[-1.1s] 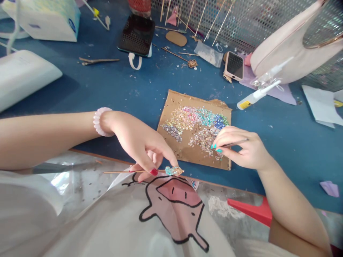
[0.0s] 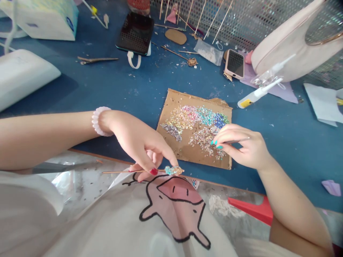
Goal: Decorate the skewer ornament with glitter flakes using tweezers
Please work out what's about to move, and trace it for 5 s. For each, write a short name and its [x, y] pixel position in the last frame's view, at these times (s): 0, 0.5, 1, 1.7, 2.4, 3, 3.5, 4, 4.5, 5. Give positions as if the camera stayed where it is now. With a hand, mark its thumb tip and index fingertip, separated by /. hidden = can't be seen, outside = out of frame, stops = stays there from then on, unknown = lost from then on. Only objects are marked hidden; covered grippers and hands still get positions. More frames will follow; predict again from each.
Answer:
metal tweezers: [229, 142] [228, 144] [228, 144] [228, 144] [228, 144] [228, 146] [229, 145] [228, 146] [222, 151] [222, 149]
left hand: [152, 175]/[189, 183] [153, 174]/[187, 184] [157, 176]/[186, 179] [156, 175]/[185, 177] [153, 177]/[191, 180] [154, 174]/[188, 178] [152, 177]/[189, 182] [156, 173]/[187, 175] [157, 174]/[185, 179] [152, 179]/[185, 180]
right hand: [216, 142]/[216, 148] [215, 143]/[215, 149] [214, 144]/[215, 149] [214, 144]/[215, 149] [215, 144]/[215, 150] [214, 145]/[214, 151] [215, 145]/[214, 151] [214, 145]/[214, 152] [209, 151]/[208, 156] [208, 152]/[209, 154]

